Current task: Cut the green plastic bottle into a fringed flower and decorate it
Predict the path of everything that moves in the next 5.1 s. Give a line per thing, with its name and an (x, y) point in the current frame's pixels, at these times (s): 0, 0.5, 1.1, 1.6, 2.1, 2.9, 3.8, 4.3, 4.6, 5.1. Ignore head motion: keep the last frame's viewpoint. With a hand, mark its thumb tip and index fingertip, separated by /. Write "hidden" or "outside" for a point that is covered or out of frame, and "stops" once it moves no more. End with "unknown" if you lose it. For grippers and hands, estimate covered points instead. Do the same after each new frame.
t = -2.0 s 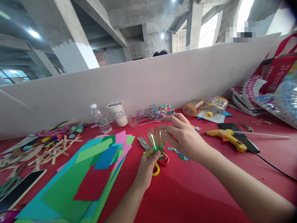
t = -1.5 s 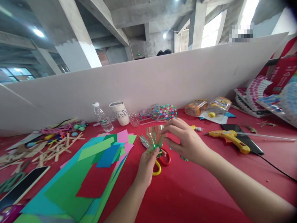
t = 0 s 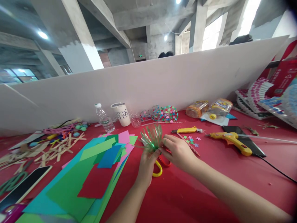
green fringed plastic bottle top: (152, 139) (154, 140) (158, 142) (156, 141) (155, 140) (155, 139) (159, 141) (158, 142) (157, 141) (155, 141)
left hand: (159, 149)/(159, 143) (160, 149)/(161, 146) (162, 151)/(163, 149) (162, 151)/(164, 151) (161, 149)/(163, 151) (160, 148)/(161, 141) (161, 151)/(164, 151) (161, 150)/(164, 151) (162, 149)/(164, 149) (160, 149)/(162, 151)
right hand: (162, 146)/(162, 150) (166, 145)/(162, 146) (171, 138)/(164, 135) (166, 147)/(165, 148) (162, 147)/(163, 149) (162, 147)/(164, 149) (174, 136)/(163, 130) (173, 138)/(164, 135) (167, 143)/(166, 146) (163, 148)/(164, 152)

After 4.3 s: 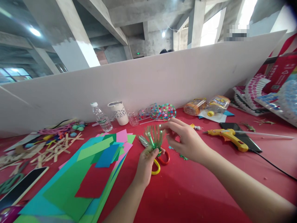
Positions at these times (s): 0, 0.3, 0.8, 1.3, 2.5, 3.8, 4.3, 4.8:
right hand: (170, 136)/(161, 133) (164, 141)/(163, 144) (160, 146)/(162, 151) (159, 147)/(160, 152) (172, 135)/(160, 128) (161, 148)/(163, 151) (158, 148)/(160, 153) (159, 146)/(163, 151)

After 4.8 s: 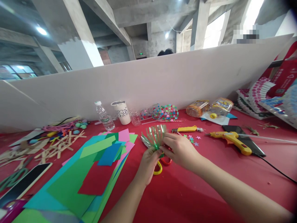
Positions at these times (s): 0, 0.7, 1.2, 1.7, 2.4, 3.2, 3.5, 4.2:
green fringed plastic bottle top: (156, 139) (158, 139) (160, 141) (158, 141) (157, 140) (157, 139) (158, 140) (161, 143)
left hand: (163, 149)/(163, 149) (162, 149)/(163, 147) (165, 151)/(166, 149) (162, 148)/(164, 148) (162, 148)/(162, 151) (163, 148)/(163, 150) (163, 149)/(163, 148) (164, 151)/(170, 152)
right hand: (162, 146)/(165, 151) (172, 136)/(165, 136) (176, 134)/(167, 133) (173, 138)/(166, 139) (164, 145)/(165, 149) (164, 145)/(166, 149) (166, 144)/(166, 147) (175, 132)/(166, 132)

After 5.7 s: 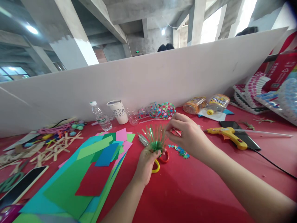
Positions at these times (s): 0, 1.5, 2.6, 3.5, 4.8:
green fringed plastic bottle top: (155, 141) (161, 143) (166, 147) (164, 144) (153, 138)
left hand: (161, 150)/(162, 147) (162, 148)/(165, 149) (167, 156)/(172, 155) (165, 151)/(169, 151) (158, 146)/(159, 146)
right hand: (170, 132)/(169, 134) (170, 131)/(168, 135) (175, 131)/(175, 133) (175, 133)/(165, 133) (165, 140)/(167, 145)

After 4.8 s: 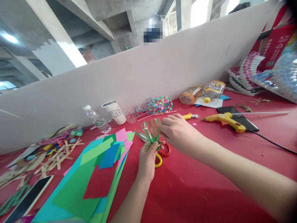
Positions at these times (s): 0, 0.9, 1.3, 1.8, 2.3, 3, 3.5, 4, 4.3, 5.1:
green fringed plastic bottle top: (150, 134) (149, 134) (150, 135) (150, 135) (151, 135) (149, 134) (148, 135) (147, 133) (145, 133) (142, 135)
left hand: (157, 142)/(158, 141) (156, 142)/(158, 145) (156, 142)/(159, 143) (155, 141)/(157, 142) (156, 141)/(158, 140) (155, 141)/(158, 138) (154, 141)/(157, 139) (154, 140)/(156, 136) (154, 142)/(153, 138) (151, 142)/(146, 136)
right hand: (163, 134)/(165, 139) (157, 137)/(156, 137) (159, 140)/(157, 142) (162, 139)/(158, 142) (161, 138)/(158, 138) (158, 138)/(158, 144) (159, 140)/(158, 145) (158, 139)/(158, 142) (157, 140)/(157, 141) (159, 142)/(155, 144)

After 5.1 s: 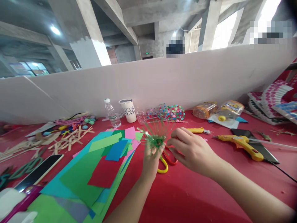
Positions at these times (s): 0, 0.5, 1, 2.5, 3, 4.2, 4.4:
green fringed plastic bottle top: (155, 136) (166, 140) (172, 144) (169, 142) (172, 143) (169, 142) (169, 142)
left hand: (164, 145)/(159, 138) (172, 150)/(174, 149) (176, 153)/(179, 151) (174, 151)/(177, 150) (176, 153)/(179, 152) (174, 151)/(176, 150) (174, 151)/(175, 150)
right hand: (174, 147)/(169, 148) (187, 127)/(182, 128) (185, 123)/(181, 132) (181, 132)/(179, 133) (183, 130)/(185, 133) (184, 130)/(180, 136) (182, 131)/(176, 135)

